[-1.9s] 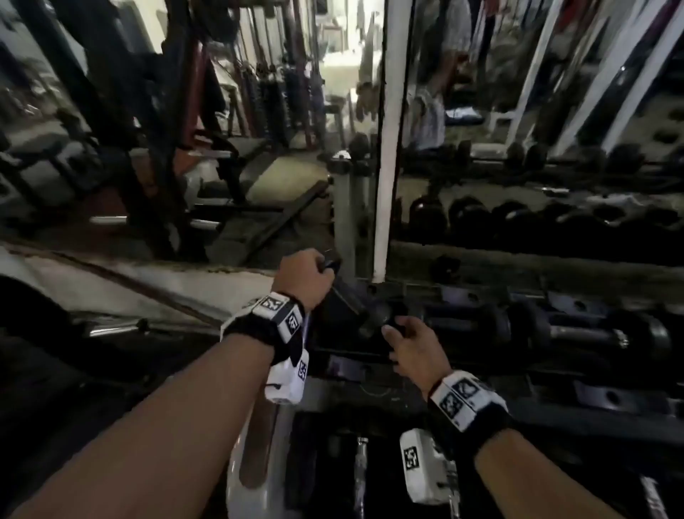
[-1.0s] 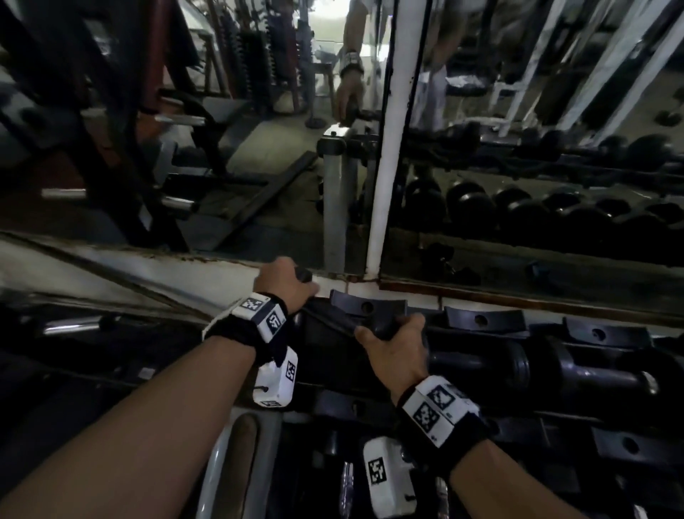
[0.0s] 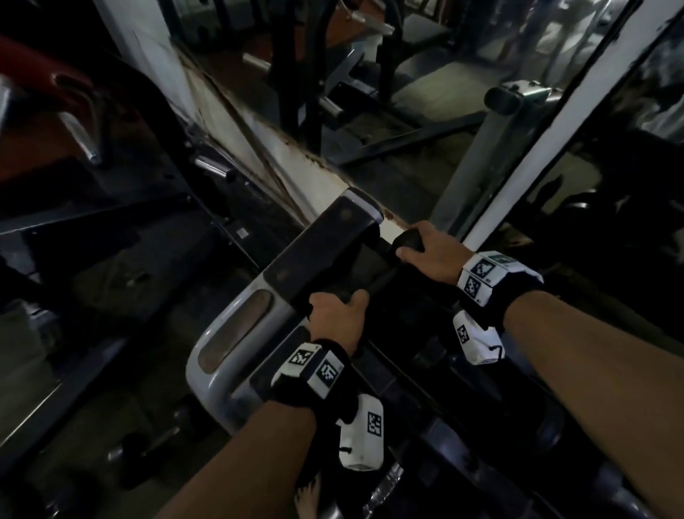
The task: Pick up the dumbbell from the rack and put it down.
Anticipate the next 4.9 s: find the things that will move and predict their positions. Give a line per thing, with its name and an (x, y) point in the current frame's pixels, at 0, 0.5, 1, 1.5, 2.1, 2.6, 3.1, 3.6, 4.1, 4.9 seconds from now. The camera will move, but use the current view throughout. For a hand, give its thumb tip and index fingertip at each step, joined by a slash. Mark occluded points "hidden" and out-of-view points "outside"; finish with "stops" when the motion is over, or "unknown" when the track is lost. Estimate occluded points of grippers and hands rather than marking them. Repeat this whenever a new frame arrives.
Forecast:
small black dumbbell: (376, 280) (388, 290) (390, 292) (396, 296) stops
small black dumbbell: (481, 384) (481, 384) (481, 384) (481, 384) (478, 375) (480, 367) (528, 380) (519, 396) (529, 405) (529, 407)
left hand: (359, 288)/(328, 301) (379, 307)/(348, 315) (379, 308)/(344, 319) (434, 311)/(413, 298) (468, 337)/(433, 332) (462, 329)/(429, 326) (524, 404)/(475, 389) (521, 428)/(456, 401) (536, 442)/(471, 416) (540, 447)/(463, 432)
right hand: (397, 249)/(413, 231) (407, 260)/(423, 248) (402, 260)/(420, 240) (553, 375)/(570, 395) (520, 398)/(552, 396) (504, 399)/(548, 384) (564, 372)/(564, 315) (548, 380)/(535, 323) (558, 389)/(542, 331) (549, 385)/(538, 321)

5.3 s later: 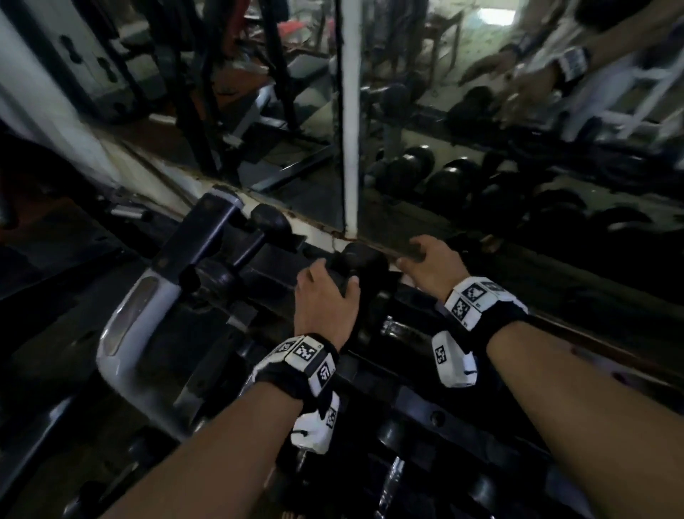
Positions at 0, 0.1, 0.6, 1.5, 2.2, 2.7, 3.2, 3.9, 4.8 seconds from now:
black dumbbell with steel handle: (417, 337) (417, 337) (426, 346) (487, 308) (468, 363) (459, 356) (462, 373) (469, 371) (469, 371)
left hand: (355, 278)/(321, 262) (382, 282)/(359, 264) (390, 319)/(375, 293) (437, 302)/(396, 270) (443, 398)/(418, 399) (444, 384)/(396, 390) (458, 408)/(405, 411) (497, 356)/(453, 335) (599, 409)/(549, 381)
right hand: (397, 260)/(409, 241) (422, 272)/(436, 259) (471, 361)/(497, 355) (546, 303)/(575, 273) (492, 322)/(482, 288) (471, 315)/(468, 287) (472, 328)/(465, 297) (567, 333)/(575, 313) outside

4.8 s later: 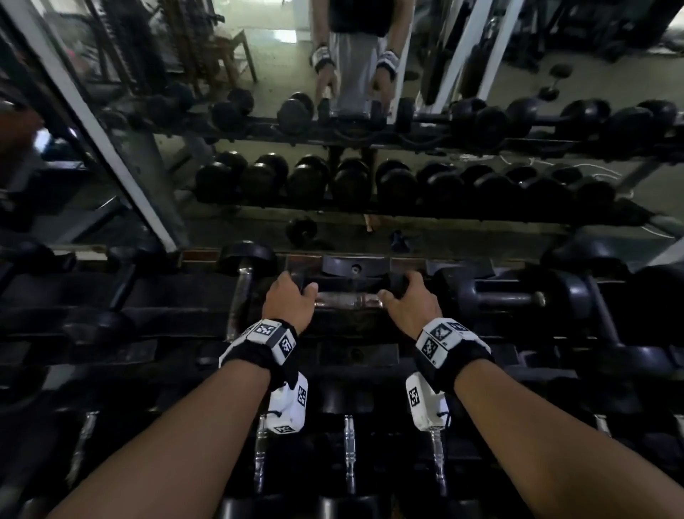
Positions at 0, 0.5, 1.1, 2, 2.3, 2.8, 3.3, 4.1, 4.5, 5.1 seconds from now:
black dumbbell with shiny steel handle: (348, 301) (345, 299) (347, 303) (366, 304) (358, 303) stops
left hand: (314, 283)/(293, 282) (314, 278)/(297, 269) (306, 284)/(290, 272) (346, 334)/(316, 344) (344, 331)/(322, 350) (358, 340)/(331, 359) (355, 337)/(328, 360) (476, 275)/(452, 265) (485, 270)/(452, 276) (474, 276)/(463, 283)
right hand: (382, 292)/(401, 283) (379, 284)/(396, 274) (382, 279)/(398, 270) (364, 264)/(362, 250) (349, 268)/(343, 250) (349, 271)/(341, 253) (347, 271)/(339, 250) (560, 289)/(570, 283) (560, 289)/(575, 296) (549, 280)/(564, 286)

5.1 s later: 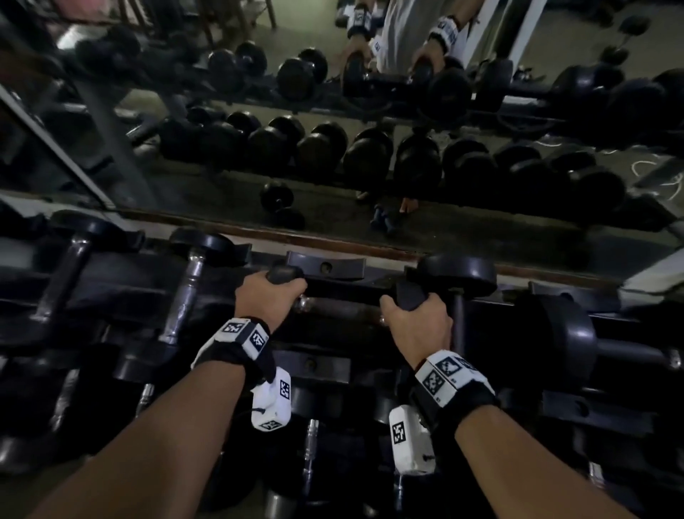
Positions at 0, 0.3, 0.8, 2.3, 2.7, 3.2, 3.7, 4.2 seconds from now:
black dumbbell with tarnished handle: (341, 310) (342, 312) (320, 307) (313, 316) stops
left hand: (302, 281)/(293, 286) (301, 285)/(288, 282) (267, 297)/(241, 284) (292, 347)/(253, 369) (292, 351)/(257, 372) (314, 312)/(270, 307) (558, 328)/(526, 309) (605, 329)/(541, 300)
right hand: (387, 297)/(411, 306) (387, 302)/(416, 289) (362, 293)/(398, 264) (316, 272)/(309, 239) (314, 271)/(310, 240) (371, 265)/(383, 236) (672, 367)/(683, 358) outside

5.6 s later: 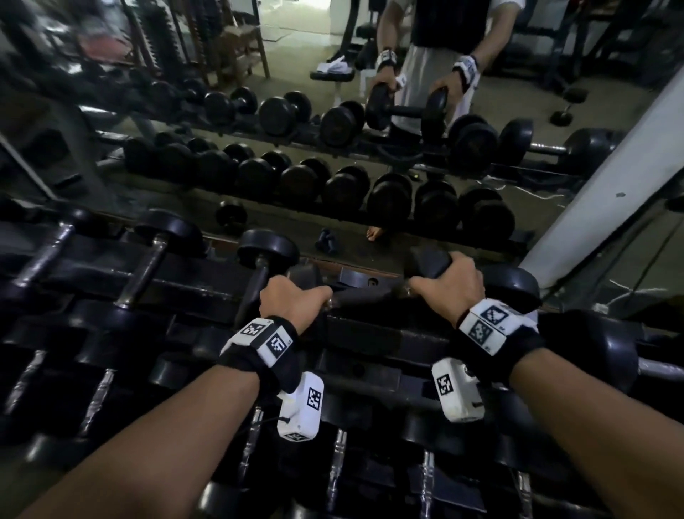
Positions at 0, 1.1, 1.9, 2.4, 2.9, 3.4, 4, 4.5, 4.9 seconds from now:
large black dumbbell with dark handle: (369, 295) (366, 306) (372, 319) stops
large black dumbbell with chrome handle: (657, 369) (657, 369) (657, 369) (657, 369) (657, 369) (661, 370) (680, 379) (683, 387) (677, 368)
left hand: (330, 287)/(304, 293) (352, 325)/(306, 350) (361, 336)/(312, 366) (459, 314)/(429, 299) (645, 357)/(594, 332) (639, 334)/(569, 337) (666, 357)/(605, 357) (664, 380)/(598, 378) outside/(637, 420)
right hand: (407, 280)/(434, 264) (372, 267)/(352, 236) (383, 283)/(374, 233) (522, 308)/(523, 288) outside outside outside outside outside/(677, 299)

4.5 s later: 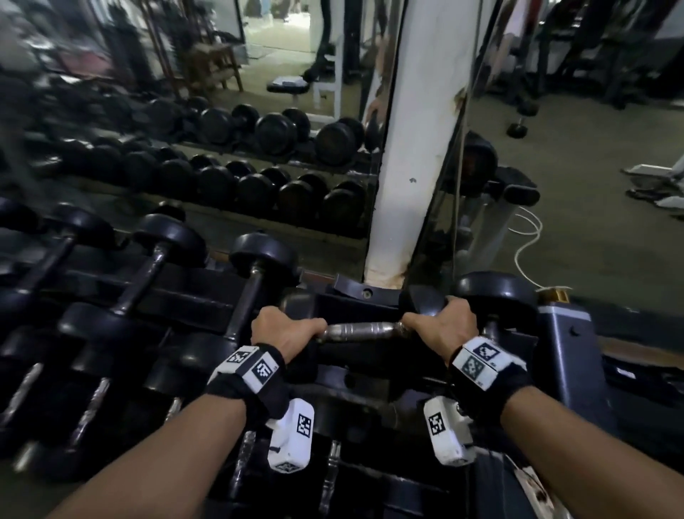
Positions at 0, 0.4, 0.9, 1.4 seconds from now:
large black dumbbell with chrome handle: (362, 332) (356, 314) (356, 310) (362, 327)
left hand: (327, 321)/(299, 325) (339, 339)/(317, 359) (342, 323)/(286, 333) (358, 350)/(309, 368)
right hand: (402, 318)/(428, 311) (370, 275)/(378, 258) (361, 270)/(362, 256) (357, 287)/(354, 264)

